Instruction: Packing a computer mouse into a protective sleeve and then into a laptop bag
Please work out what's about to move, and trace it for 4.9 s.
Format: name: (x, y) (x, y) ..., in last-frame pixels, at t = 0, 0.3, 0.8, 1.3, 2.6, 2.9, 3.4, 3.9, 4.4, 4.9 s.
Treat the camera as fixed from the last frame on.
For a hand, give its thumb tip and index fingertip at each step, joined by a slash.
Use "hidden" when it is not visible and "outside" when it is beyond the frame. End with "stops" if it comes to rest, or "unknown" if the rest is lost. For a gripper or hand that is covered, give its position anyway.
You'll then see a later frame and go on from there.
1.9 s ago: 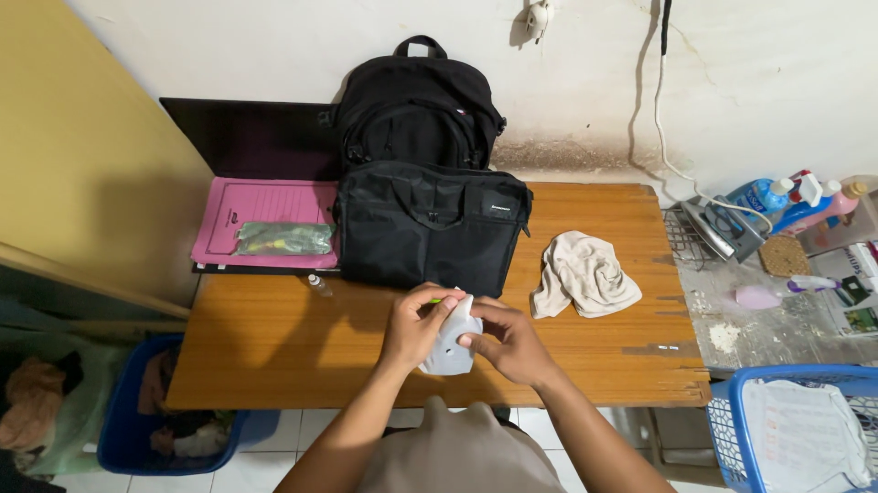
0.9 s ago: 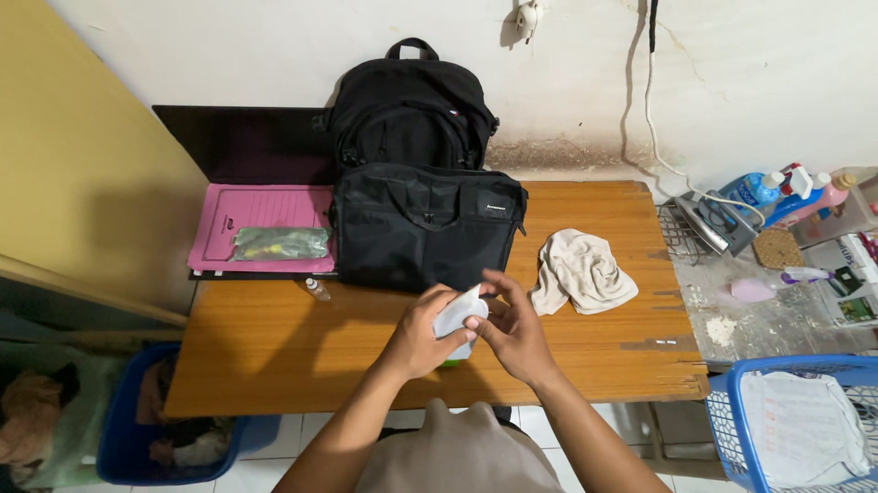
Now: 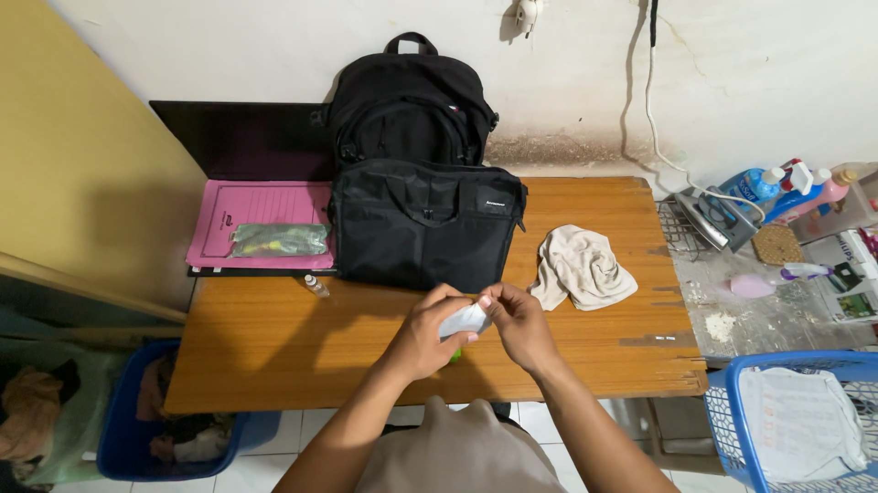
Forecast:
computer mouse in white protective sleeve: (464, 320) (460, 320) (455, 314) (454, 313) (448, 301) (452, 292) (445, 290) (442, 289) (451, 281) (451, 293)
left hand: (472, 335)/(474, 306) (473, 332)/(471, 303) (459, 320)/(464, 289) (467, 312)/(457, 278) (440, 273)/(448, 270) (462, 309)/(452, 258) (451, 300)/(450, 267) (455, 297)/(450, 273) (430, 270)/(430, 274) (435, 275)/(428, 269)
right hand: (480, 299)/(477, 303) (479, 299)/(482, 297) (459, 314)/(464, 293) (468, 298)/(475, 291) (459, 282)/(462, 278) (465, 280)/(467, 275) (450, 288)/(451, 269) (452, 288)/(447, 268) (472, 277)/(469, 256) (465, 284)/(464, 267)

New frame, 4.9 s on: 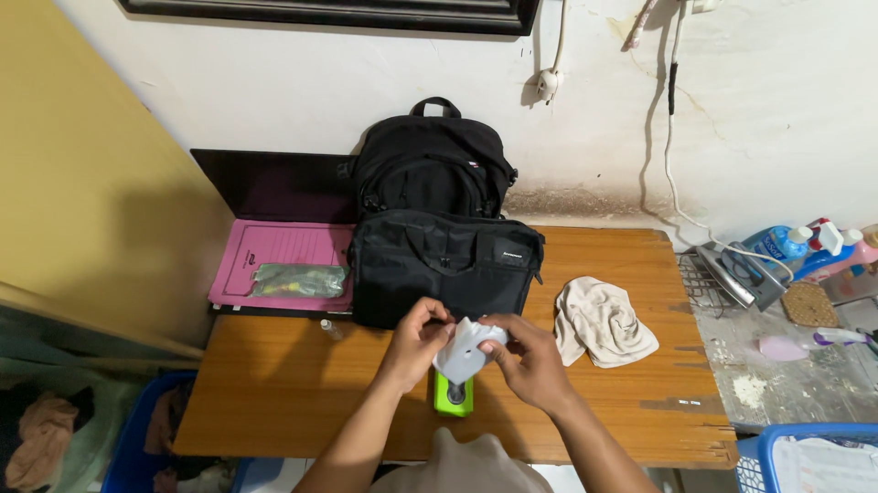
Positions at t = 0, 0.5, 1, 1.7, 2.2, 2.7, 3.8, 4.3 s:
computer mouse in white protective sleeve: (466, 349) (471, 337) (462, 340) (476, 342) (474, 332) (466, 340) (508, 340) (506, 342)
lime green mouse box: (454, 388) (454, 388) (454, 388) (454, 388) (454, 388) (454, 388) (456, 376) (449, 371)
left hand: (451, 328)/(444, 321) (445, 322)/(453, 324) (448, 322)/(445, 333) (458, 326)/(455, 331) (471, 346)/(462, 314) (465, 349)/(463, 317) (471, 393)/(434, 343) (442, 404)/(436, 349)
right hand: (481, 344)/(480, 325) (490, 331)/(491, 315) (481, 341)/(483, 324) (487, 337)/(491, 322) (488, 333)/(489, 314) (484, 337)/(472, 317) (521, 341)/(520, 326) (520, 345)/(518, 327)

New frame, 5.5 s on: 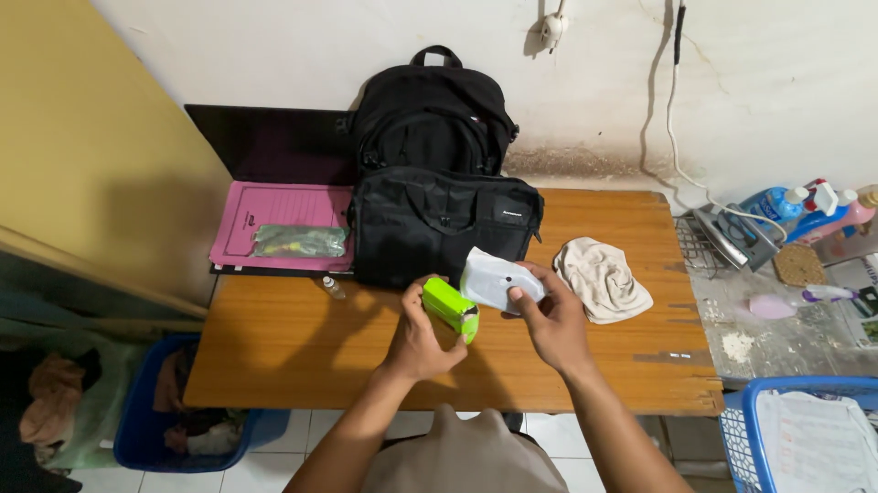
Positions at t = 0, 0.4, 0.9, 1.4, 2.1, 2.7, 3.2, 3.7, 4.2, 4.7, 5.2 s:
computer mouse in white protective sleeve: (499, 283) (511, 285) (510, 302) (495, 311) (496, 314) (489, 318) (483, 319) (480, 322) (475, 312) (473, 304) (478, 293)
lime green mouse box: (450, 308) (454, 309) (445, 304) (452, 315) (461, 327) (472, 334) (477, 334) (480, 338) (477, 333) stops
left hand: (463, 339)/(428, 286) (472, 336)/(433, 281) (464, 331)/(428, 284) (464, 340)/(440, 311) (467, 346)/(449, 295) (470, 345)/(464, 303) (477, 346)/(468, 312) (482, 354)/(473, 320) (482, 352)/(468, 313) (479, 347)/(464, 305) (481, 343)/(479, 298)
right hand: (514, 290)/(516, 266) (529, 296)/(533, 271) (517, 315)/(524, 290) (503, 323)/(501, 297) (502, 330)/(503, 308) (498, 340)/(495, 300) (504, 325)/(497, 312) (494, 331)/(492, 324) (506, 331)/(482, 322) (496, 323)/(484, 311) (486, 316)/(476, 304)

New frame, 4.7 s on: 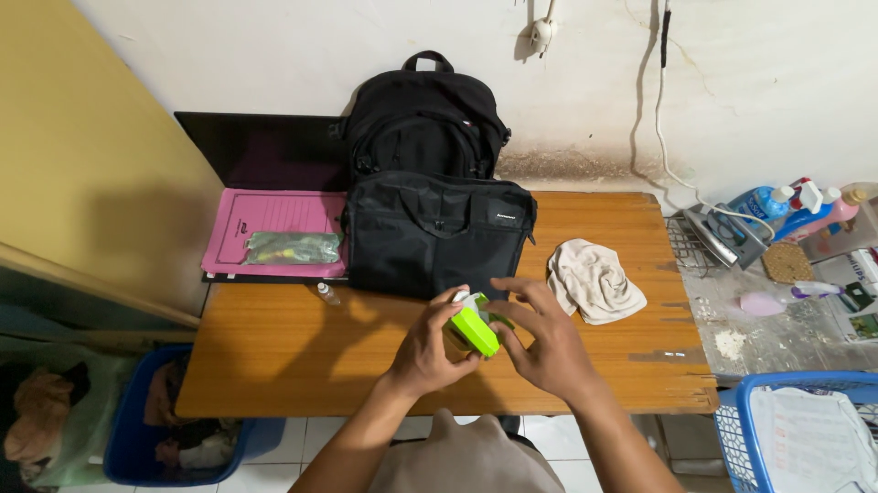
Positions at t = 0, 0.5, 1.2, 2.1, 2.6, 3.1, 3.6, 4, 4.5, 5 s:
lime green mouse box: (473, 327) (478, 328) (468, 294) (472, 296) (472, 293) (465, 294) (501, 333) (512, 322) stops
black laptop bag: (438, 236) (438, 236) (438, 236) (438, 236) (438, 236) (438, 236) (438, 236) (438, 236) (446, 234) (468, 235)
left hand: (478, 348)/(462, 305) (480, 343)/(478, 298) (475, 318)/(453, 268) (477, 328)/(466, 278) (476, 324)/(472, 285) (467, 311)/(459, 270) (432, 322)/(421, 285) (395, 229)/(364, 191) (374, 220)/(361, 212) (412, 252)/(422, 234)
right hand: (495, 323)/(483, 311) (485, 316)/(475, 305) (494, 288)/(466, 276) (494, 281)/(477, 278) (494, 279)/(479, 274) (468, 312)/(468, 278) (510, 322)/(516, 316) (522, 286)/(539, 271) (520, 232)/(527, 221) (543, 254)/(585, 248)

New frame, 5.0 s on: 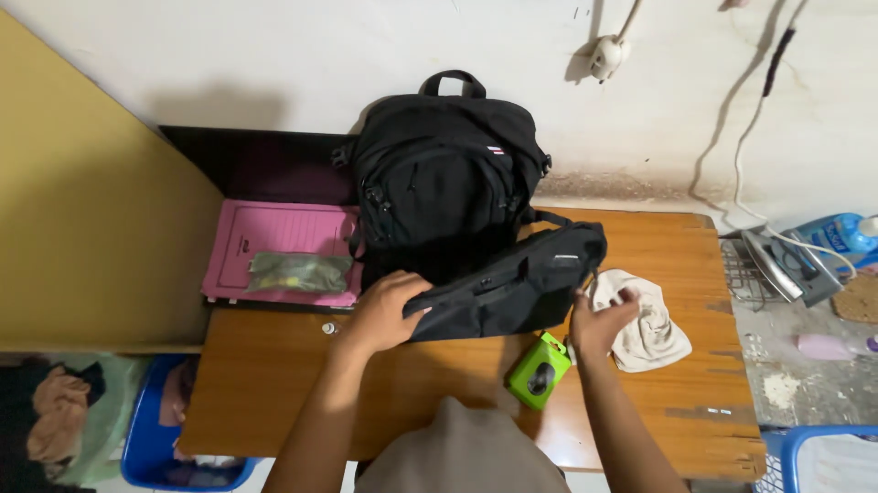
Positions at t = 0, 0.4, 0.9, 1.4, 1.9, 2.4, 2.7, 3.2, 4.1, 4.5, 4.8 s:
lime green mouse box: (539, 371) (539, 371) (539, 371) (539, 371) (539, 371) (539, 371) (539, 371) (539, 371) (539, 371) (536, 383) (522, 398)
black laptop bag: (491, 288) (498, 297) (526, 312) (509, 314) (512, 318) (499, 334) (490, 341) (493, 329) (506, 319) stops
left hand: (425, 309)/(437, 288) (452, 319)/(458, 304) (466, 370)/(470, 369) (451, 341)/(456, 329) (470, 333)/(471, 325) (458, 345)/(460, 339) (451, 339)/(449, 329) (419, 333)/(422, 324) (424, 366)/(424, 317) (421, 363)/(423, 322) (419, 362)/(421, 324)
right hand: (576, 293)/(626, 290) (484, 346)/(487, 312) (502, 328)/(506, 323) (498, 333)/(503, 334) (421, 412)/(431, 409) (487, 357)/(489, 340) (516, 312)/(511, 312) (507, 308)/(511, 301) (565, 351)/(576, 341) (540, 389)/(555, 355) (527, 402)/(535, 366)

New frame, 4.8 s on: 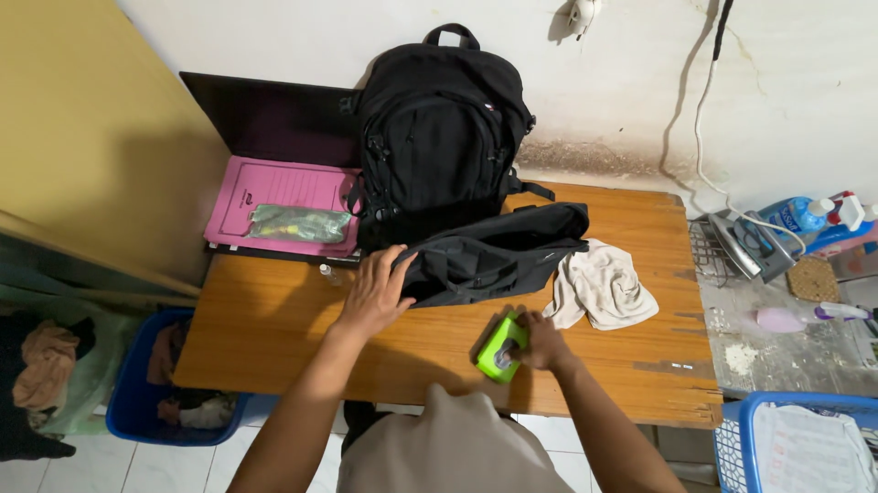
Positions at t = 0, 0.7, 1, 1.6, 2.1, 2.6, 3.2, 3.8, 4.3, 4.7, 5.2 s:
lime green mouse box: (502, 348) (499, 353) (501, 327) (450, 298) (421, 297) (412, 301) (419, 298) hidden hidden hidden hidden
black laptop bag: (487, 259) (489, 260) (489, 260) (491, 256) (485, 253) (490, 257) (480, 261) (473, 248) (463, 249) stops
left hand: (409, 297)/(413, 254) (408, 298)/(414, 258) (412, 305)/(415, 259) (411, 307)/(415, 260) (411, 306)/(414, 253) (412, 312)/(418, 259) (403, 287)/(372, 260) (387, 284)/(389, 295) (383, 293)/(387, 295) (383, 282)/(387, 284) (377, 288)/(385, 280)
right hand: (507, 353)/(516, 323) (503, 363)/(515, 319) (509, 341)/(512, 315) (466, 315)/(478, 277) (457, 309)/(453, 275) (434, 310)/(436, 292) (438, 310)/(443, 301) (395, 313)/(405, 311) (440, 289)/(446, 296) (474, 279)/(482, 276) (483, 266)/(489, 269)

